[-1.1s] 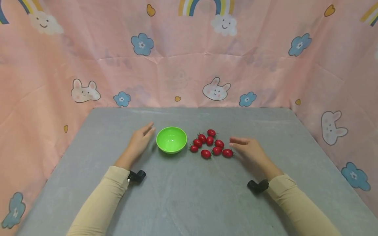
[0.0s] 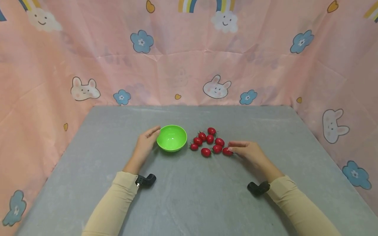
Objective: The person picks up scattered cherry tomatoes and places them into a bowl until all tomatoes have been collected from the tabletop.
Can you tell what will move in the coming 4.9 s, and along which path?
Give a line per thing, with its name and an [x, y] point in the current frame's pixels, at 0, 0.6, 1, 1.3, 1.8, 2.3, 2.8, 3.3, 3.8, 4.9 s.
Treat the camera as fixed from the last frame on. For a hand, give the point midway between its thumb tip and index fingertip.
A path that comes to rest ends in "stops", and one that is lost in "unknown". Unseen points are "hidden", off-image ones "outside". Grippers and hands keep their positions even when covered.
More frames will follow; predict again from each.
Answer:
red cherry tomato: [227, 151] [227, 151] [226, 151] [226, 151] [227, 149] [223, 147] [217, 143] [203, 139] [195, 138] [181, 134]
right hand: [233, 145] [232, 147] [231, 147] [230, 148] [231, 146] [228, 144] [221, 141] [209, 136] [201, 134] [187, 132]

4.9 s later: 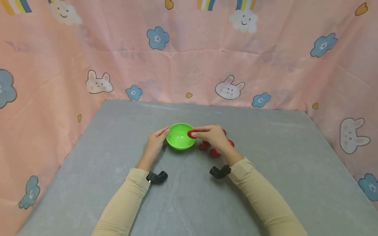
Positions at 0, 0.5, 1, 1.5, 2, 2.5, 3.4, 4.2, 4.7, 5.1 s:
red cherry tomato: [192, 134] [187, 134] [183, 133] [181, 135] [177, 137] [174, 138] stops
right hand: [198, 132] [193, 131] [189, 130] [186, 132] [181, 134] [179, 137] [178, 139] [178, 139] [179, 137] [182, 135]

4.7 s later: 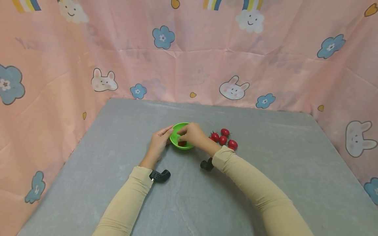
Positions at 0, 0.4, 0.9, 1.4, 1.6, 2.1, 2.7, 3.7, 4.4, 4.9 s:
right hand: [182, 137] [186, 135] [195, 132] [207, 130] [210, 131] [216, 132] [227, 136] [238, 137] [238, 140] [238, 141]

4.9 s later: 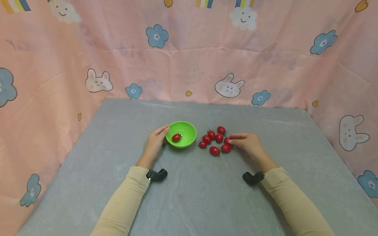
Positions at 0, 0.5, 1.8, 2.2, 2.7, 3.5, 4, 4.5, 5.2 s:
red cherry tomato: [229, 142] [228, 141] [219, 132] [213, 130] [204, 128] [192, 125] [184, 125] [182, 127] [182, 137]
right hand: [234, 138] [233, 139] [225, 130] [219, 127] [211, 125] [197, 123] [189, 122] [186, 124] [185, 135]

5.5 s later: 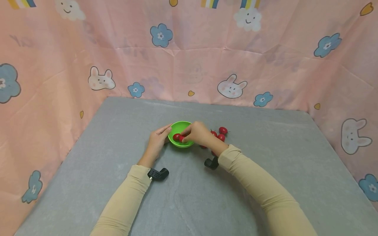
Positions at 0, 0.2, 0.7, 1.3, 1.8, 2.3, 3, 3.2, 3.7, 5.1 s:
red cherry tomato: [227, 149] [227, 149] [227, 149] [227, 149] [227, 149] [227, 149] [227, 149] [227, 149] [227, 149] [219, 139]
right hand: [186, 138] [186, 138] [188, 136] [204, 132] [217, 134] [226, 138] [231, 143] [231, 145] [231, 146] [224, 135]

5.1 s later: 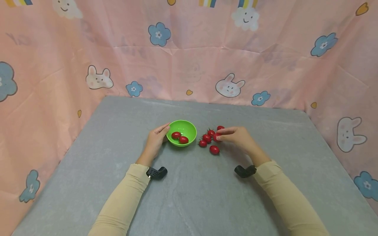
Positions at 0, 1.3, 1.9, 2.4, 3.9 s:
red cherry tomato: [217, 138] [197, 130] [190, 128] [183, 126] [187, 135]
right hand: [222, 134] [202, 127] [195, 126] [187, 124] [195, 130]

